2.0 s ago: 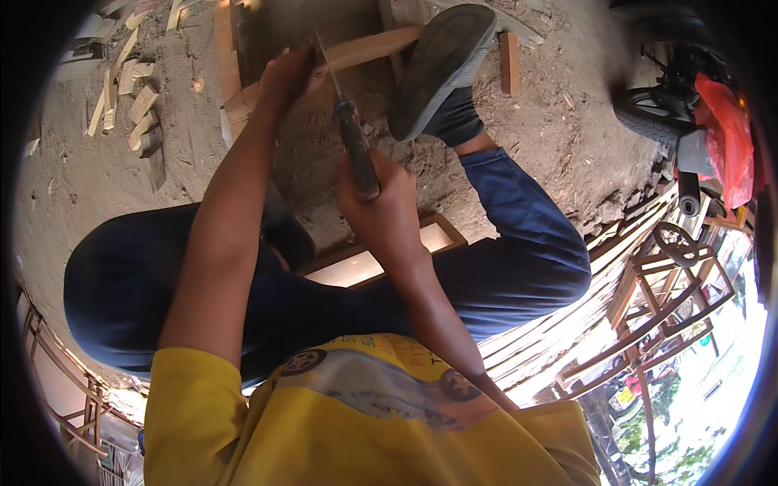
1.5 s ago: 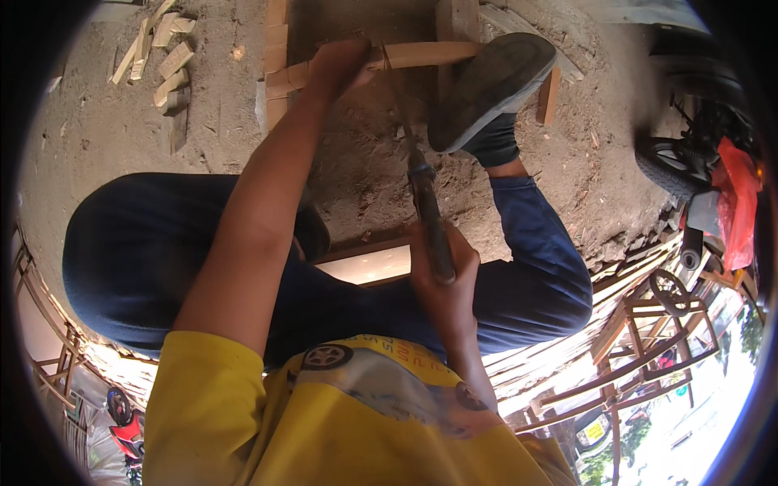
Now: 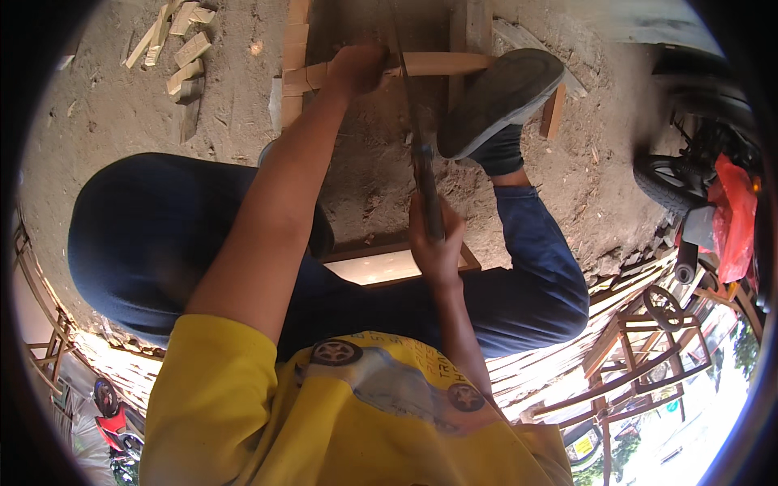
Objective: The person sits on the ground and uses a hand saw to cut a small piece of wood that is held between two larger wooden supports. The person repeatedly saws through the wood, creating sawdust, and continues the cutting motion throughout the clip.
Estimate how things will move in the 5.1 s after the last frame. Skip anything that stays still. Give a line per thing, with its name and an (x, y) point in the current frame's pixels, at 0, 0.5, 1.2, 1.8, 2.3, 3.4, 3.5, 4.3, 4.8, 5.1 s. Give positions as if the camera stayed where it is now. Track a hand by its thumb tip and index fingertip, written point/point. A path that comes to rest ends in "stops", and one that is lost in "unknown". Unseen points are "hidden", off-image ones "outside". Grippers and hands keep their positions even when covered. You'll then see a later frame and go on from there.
hand saw with dark handle: (417, 129) (426, 186) (429, 188) (429, 161) (411, 156) (408, 88) (410, 127) (415, 188) (411, 161) (422, 192)
right hand: (415, 202)/(416, 211) (420, 256)/(423, 272) (429, 270)/(431, 277) (426, 234)/(427, 242) (409, 234)/(413, 246) (407, 145)/(404, 161) (408, 188)/(408, 195) (410, 249)/(410, 253) (405, 233)/(408, 242) (420, 267)/(420, 271)

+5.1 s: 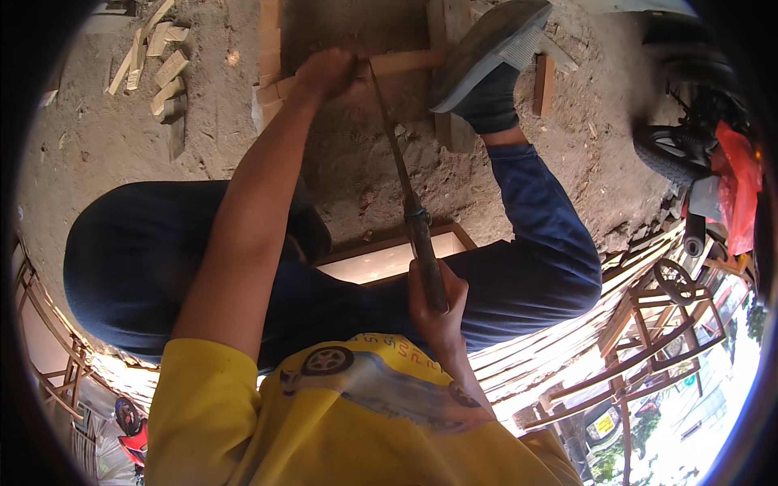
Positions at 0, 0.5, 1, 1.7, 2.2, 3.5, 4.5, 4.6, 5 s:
hand saw with dark handle: (406, 185) (391, 125) (386, 140) (384, 117) (413, 202) (407, 193) (410, 229) (420, 244) (424, 230)
right hand: (411, 262)/(413, 266) (389, 194)/(395, 211) (391, 223)/(398, 238) (401, 193)/(404, 205) (425, 276)/(425, 281) (417, 267)/(418, 268) (424, 311)/(425, 314) (428, 318)/(429, 319) (427, 299)/(433, 306)

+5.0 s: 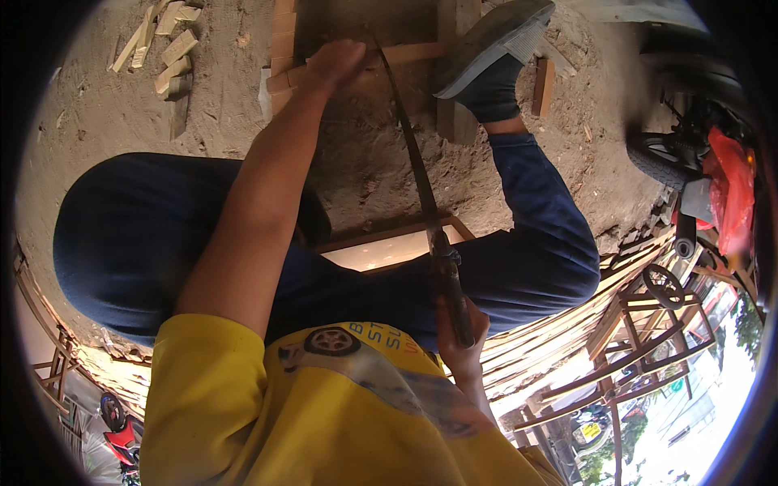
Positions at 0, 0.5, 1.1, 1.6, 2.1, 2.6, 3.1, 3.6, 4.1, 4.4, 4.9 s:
hand saw with dark handle: (432, 214) (406, 145) (418, 202) (412, 170) (407, 104) (402, 130) (424, 194) (404, 129) (400, 120) (404, 124) (403, 128)
right hand: (434, 283)/(439, 291) (415, 226)/(418, 236) (417, 267)/(422, 282) (414, 248)/(420, 264) (400, 172)/(403, 184) (410, 200)/(412, 209) (430, 248)/(428, 254) (409, 201)/(411, 211) (404, 190)/(404, 202) (411, 189)/(414, 204) (410, 191)/(414, 209)

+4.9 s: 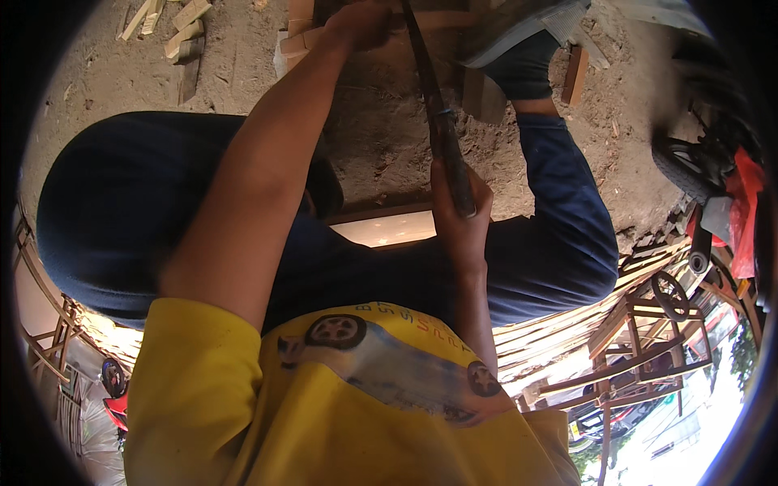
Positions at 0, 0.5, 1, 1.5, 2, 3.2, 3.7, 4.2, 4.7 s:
hand saw with dark handle: (434, 100) (445, 174) (441, 124) (431, 76) (461, 185) (456, 174) (443, 91) (431, 105) (437, 157)
right hand: (435, 169)/(437, 188) (444, 233)/(441, 232) (442, 200)/(443, 209) (431, 159)/(431, 167) (463, 255)/(463, 259) (455, 243)/(459, 255) (453, 161)/(453, 175) (426, 182)/(426, 197) (438, 222)/(441, 214)

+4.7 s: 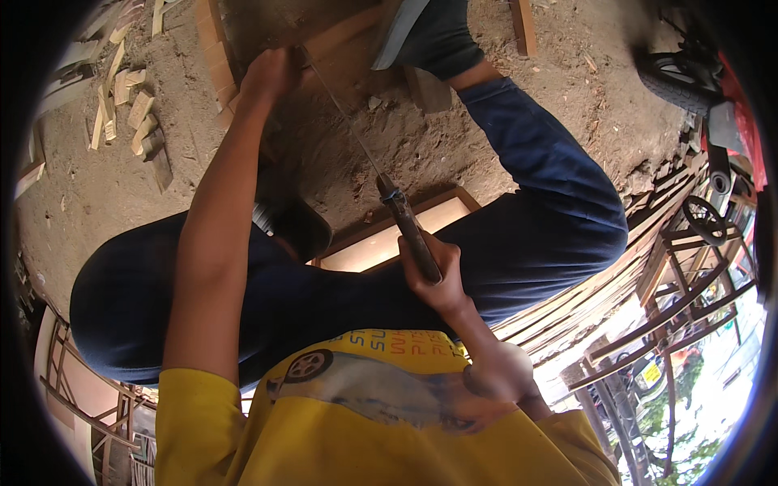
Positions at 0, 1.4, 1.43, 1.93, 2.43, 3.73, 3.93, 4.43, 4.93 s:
hand saw with dark handle: (378, 174) (343, 143) (350, 155) (333, 94) (325, 78) (368, 184) (316, 87) (359, 166) (369, 183)
left hand: (307, 62)/(293, 53) (288, 75)/(278, 71) (288, 74)/(278, 71) (299, 69)/(290, 59) (305, 62)/(293, 53) (308, 63)/(298, 57) stops
right hand: (399, 237)/(401, 227) (342, 160)/(345, 150) (347, 166)/(350, 155) (357, 166)/(359, 162) (343, 148)/(354, 164) (383, 241)/(388, 249) (358, 181)/(368, 191) (374, 235)/(382, 236) (381, 240)/(383, 234)

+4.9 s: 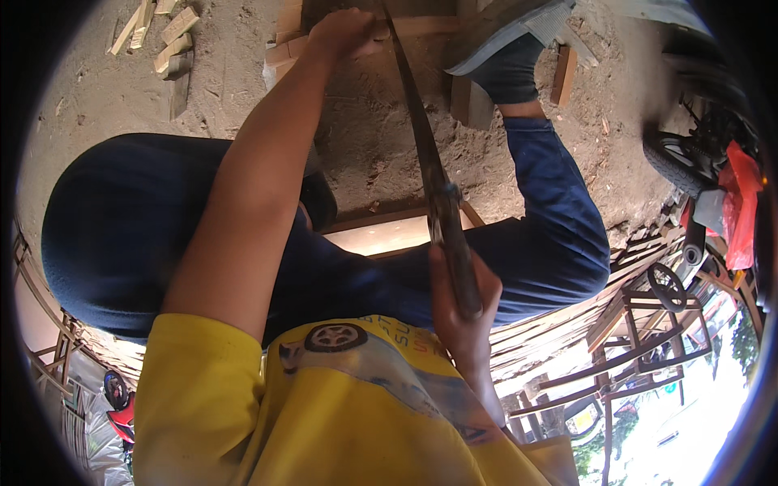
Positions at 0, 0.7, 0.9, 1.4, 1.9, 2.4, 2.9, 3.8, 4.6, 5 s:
hand saw with dark handle: (435, 173) (429, 190) (413, 113) (425, 177) (427, 149) (496, 227) (502, 230) (420, 113) (417, 145) (419, 184)
left hand: (377, 45)/(367, 29) (376, 44)/(363, 29) (373, 35)/(363, 20) (369, 41)/(357, 26) (376, 41)/(363, 24) (376, 41)/(364, 14) (364, 32)/(363, 18) (372, 37)/(377, 29) (372, 43)/(373, 38) (371, 51)/(368, 37)
right hand: (431, 227)/(432, 222) (421, 246)/(422, 257) (405, 210)/(407, 215) (420, 241)/(421, 244) (425, 222)/(427, 234) (474, 340)/(480, 339) (473, 341)/(476, 342) (423, 189)/(423, 203) (408, 218)/(410, 229) (411, 251)/(414, 259)

